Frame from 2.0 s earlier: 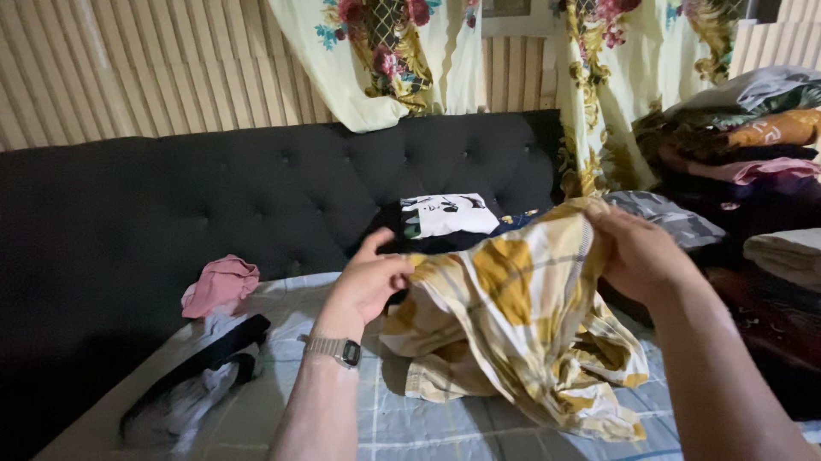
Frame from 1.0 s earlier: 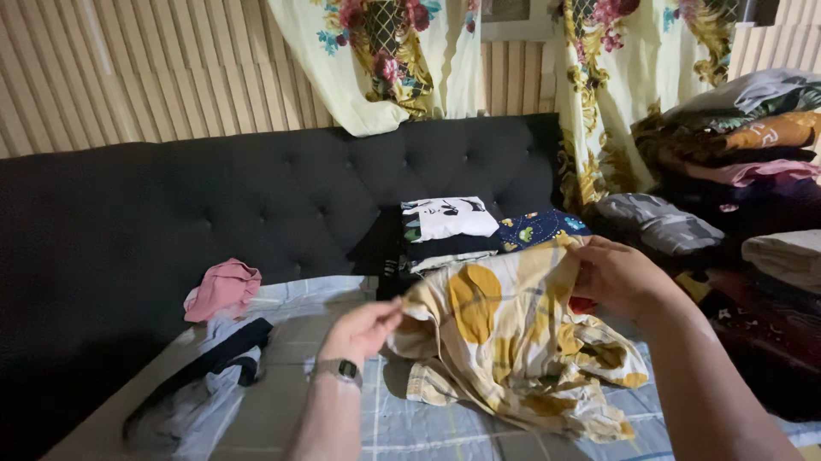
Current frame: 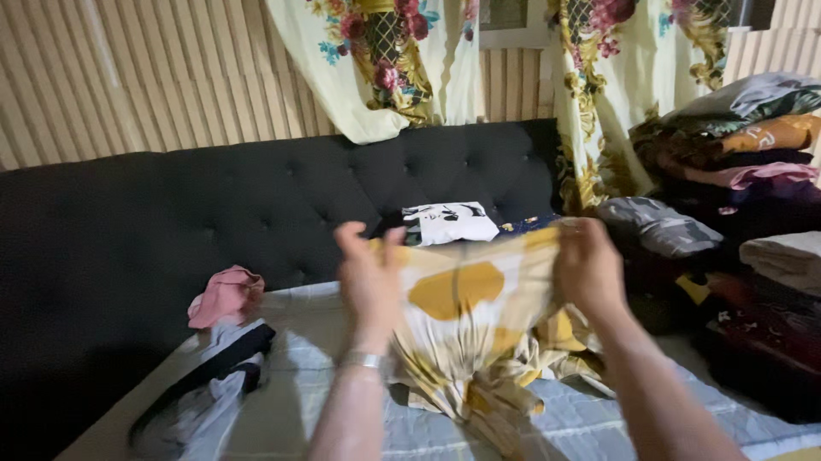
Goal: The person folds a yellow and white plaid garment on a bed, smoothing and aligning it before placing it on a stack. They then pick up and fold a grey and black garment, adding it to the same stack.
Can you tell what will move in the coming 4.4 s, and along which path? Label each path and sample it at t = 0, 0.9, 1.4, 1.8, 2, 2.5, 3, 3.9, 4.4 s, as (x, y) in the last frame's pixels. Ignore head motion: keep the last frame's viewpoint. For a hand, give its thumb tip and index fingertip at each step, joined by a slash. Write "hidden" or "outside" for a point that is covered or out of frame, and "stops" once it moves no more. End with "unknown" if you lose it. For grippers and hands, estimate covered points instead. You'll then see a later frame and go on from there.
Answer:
yellow and white plaid pants: (475, 327) (492, 336) (480, 326) (481, 320) (482, 320) (479, 325) (482, 327) (475, 336) (468, 340)
left hand: (377, 231)/(353, 228) (384, 256)/(386, 257) (384, 258)/(395, 256) (387, 246)/(415, 244) (381, 248)/(411, 238) (388, 243)/(397, 243) (382, 248)/(401, 250) (388, 263)/(401, 264) (380, 273)/(378, 272)
right hand: (568, 233)/(573, 223) (577, 255)/(564, 258) (568, 250)/(554, 223) (558, 236)/(538, 247) (561, 237)/(529, 267) (531, 254)/(523, 253) (554, 242)/(538, 244) (548, 252)/(526, 268) (532, 281)/(547, 289)

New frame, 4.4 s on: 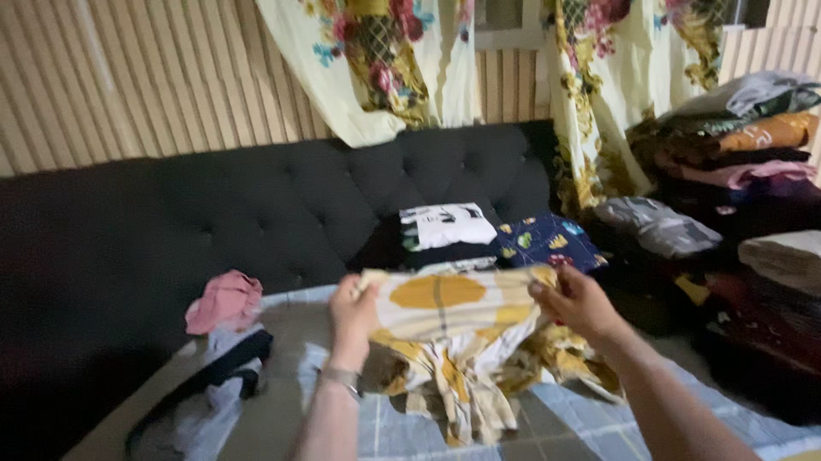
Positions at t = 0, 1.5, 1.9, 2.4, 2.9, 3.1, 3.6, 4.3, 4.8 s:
yellow and white plaid pants: (464, 343) (469, 327) (468, 324) (462, 324) (458, 329) (465, 332) (472, 334) stops
left hand: (375, 278)/(373, 277) (358, 255)/(381, 249) (377, 251)/(398, 251) (388, 254)/(394, 237) (355, 267)/(356, 247) (360, 271)/(361, 257) (387, 269)/(380, 257) (378, 270)/(349, 241) (395, 271)/(392, 270)
right hand: (527, 283)/(543, 291) (569, 245)/(549, 231) (562, 243)/(550, 244) (556, 237)/(520, 257) (553, 253)/(560, 265) (562, 259)/(568, 270) (549, 252)/(525, 261) (525, 252)/(517, 256) (542, 266)/(533, 281)

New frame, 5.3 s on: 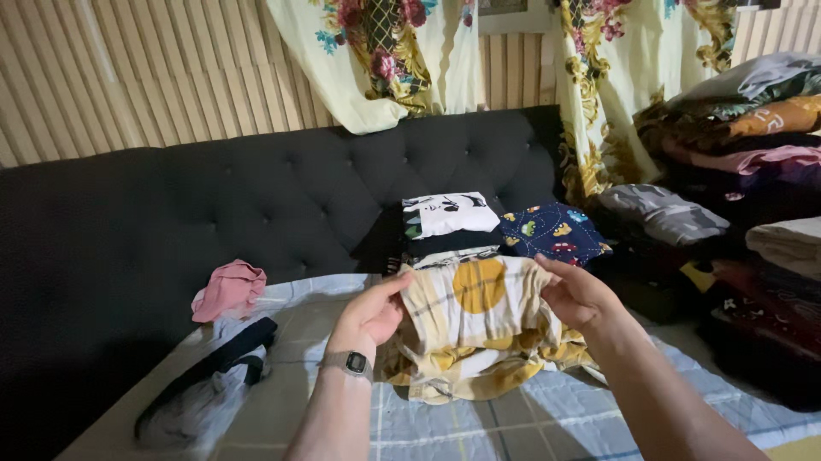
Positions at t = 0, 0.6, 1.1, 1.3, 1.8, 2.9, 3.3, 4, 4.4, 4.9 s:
yellow and white plaid pants: (477, 327) (474, 322) (475, 319) (484, 326) (483, 356) (493, 381) (487, 383) (502, 385) (535, 388) (483, 220)
left hand: (407, 275)/(407, 272) (403, 256)/(411, 248) (394, 256)/(397, 266) (397, 265)/(396, 274) (426, 341)/(422, 330) (410, 345)/(398, 336) (418, 363)/(411, 343) (462, 366)/(462, 360) (550, 321)/(571, 291) (337, 113)/(307, 56)
right hand: (542, 257)/(531, 258) (538, 247)/(530, 251) (544, 250)/(543, 241) (560, 254)/(564, 248) (545, 378)/(530, 374) (758, 265)/(741, 246) (805, 296)/(801, 255) (796, 307)/outside (544, 329)/(549, 215) (612, 126)/(665, 117)

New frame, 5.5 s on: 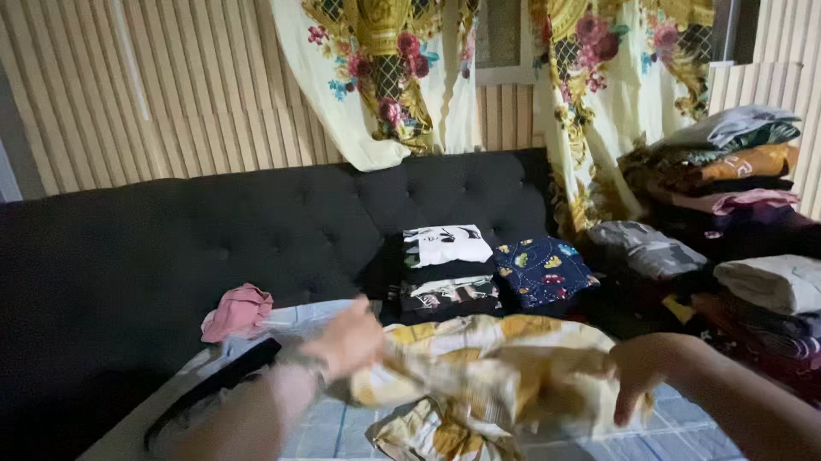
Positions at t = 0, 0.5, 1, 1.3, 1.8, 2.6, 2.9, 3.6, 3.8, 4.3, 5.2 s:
yellow and white plaid pants: (494, 378) (465, 384) (490, 328) (489, 296) (481, 304) (502, 325) (497, 338) (507, 325) (513, 332) (535, 339) (532, 281)
left hand: (375, 364)/(364, 358) (378, 380)/(365, 367) (413, 272)/(400, 268) (418, 210)/(400, 201) (395, 201)/(393, 197) (469, 189)/(471, 193) (464, 155)/(485, 191) (466, 268)/(482, 248) (482, 254)/(484, 244) (489, 243)/(496, 237) (433, 229)/(448, 232)
right hand: (621, 424)/(601, 380) (471, 438)/(463, 410) (551, 259)/(555, 252) (578, 169)/(579, 143) (587, 166)/(583, 171) (489, 194)/(499, 189) (486, 218)/(500, 198) (544, 208)/(536, 206) (562, 224)/(551, 212) (546, 235)/(558, 228) (665, 131)/(671, 133)

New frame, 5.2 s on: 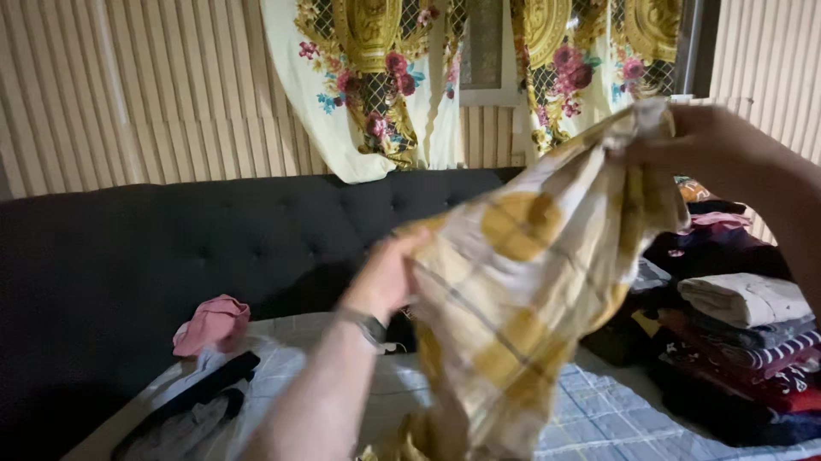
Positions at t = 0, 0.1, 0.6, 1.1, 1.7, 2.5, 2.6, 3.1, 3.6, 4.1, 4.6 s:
yellow and white plaid pants: (513, 288) (502, 286) (432, 207) (448, 259) (442, 292) (454, 318) (454, 302) (488, 300) (499, 280) (484, 273) (489, 264)
left hand: (421, 237)/(435, 241) (400, 207)/(400, 206) (352, 89)/(352, 94) (359, 153)/(355, 164) (363, 234)/(364, 219) (375, 172)/(391, 180) (374, 172)/(391, 178) (403, 156)/(409, 162) (406, 117)/(408, 120) (387, 83)/(392, 86) (367, 94)/(376, 96)
right hand: (630, 153)/(637, 155) (628, 180)/(636, 174) (596, 89)/(593, 73) (602, 103)/(627, 64) (594, 189)/(600, 163) (602, 209)/(544, 219) (622, 220)/(568, 203) (614, 202)/(557, 203) (585, 135)/(544, 151) (611, 111)/(579, 130) (589, 113)/(574, 134)

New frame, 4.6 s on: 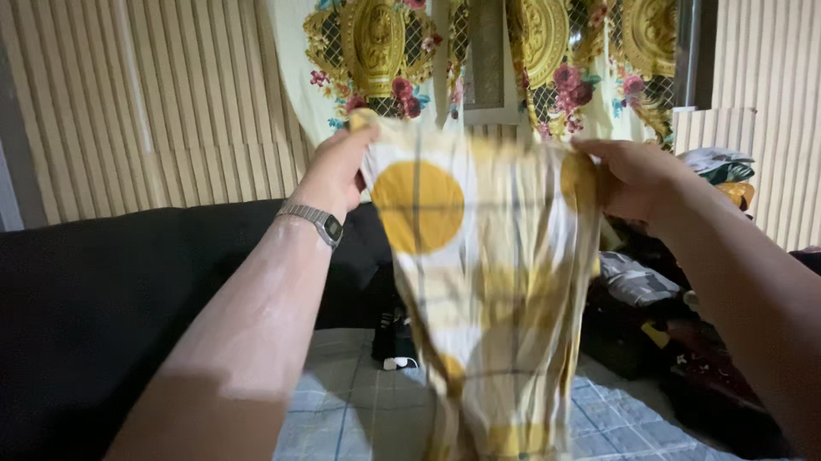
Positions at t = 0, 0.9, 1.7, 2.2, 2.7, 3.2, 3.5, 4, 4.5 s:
yellow and white plaid pants: (490, 282) (476, 281) (469, 393) (428, 415) (461, 417) (481, 425) (481, 430) (492, 427) (499, 422)
left hand: (370, 123)/(378, 124) (346, 140)/(347, 118) (481, 283)/(485, 260) (548, 335)/(530, 295) (399, 362)/(396, 349) (373, 378)/(356, 385) (382, 401)/(365, 401) (366, 346)/(372, 351) (396, 379)/(390, 347)
right hand: (581, 135)/(567, 155) (578, 121)/(579, 126) (563, 425)/(542, 395) (604, 436)/(607, 438) (525, 389)/(533, 386) (554, 371)/(548, 354) (493, 366)/(494, 364) (518, 374)/(516, 363) (519, 366)/(524, 363)

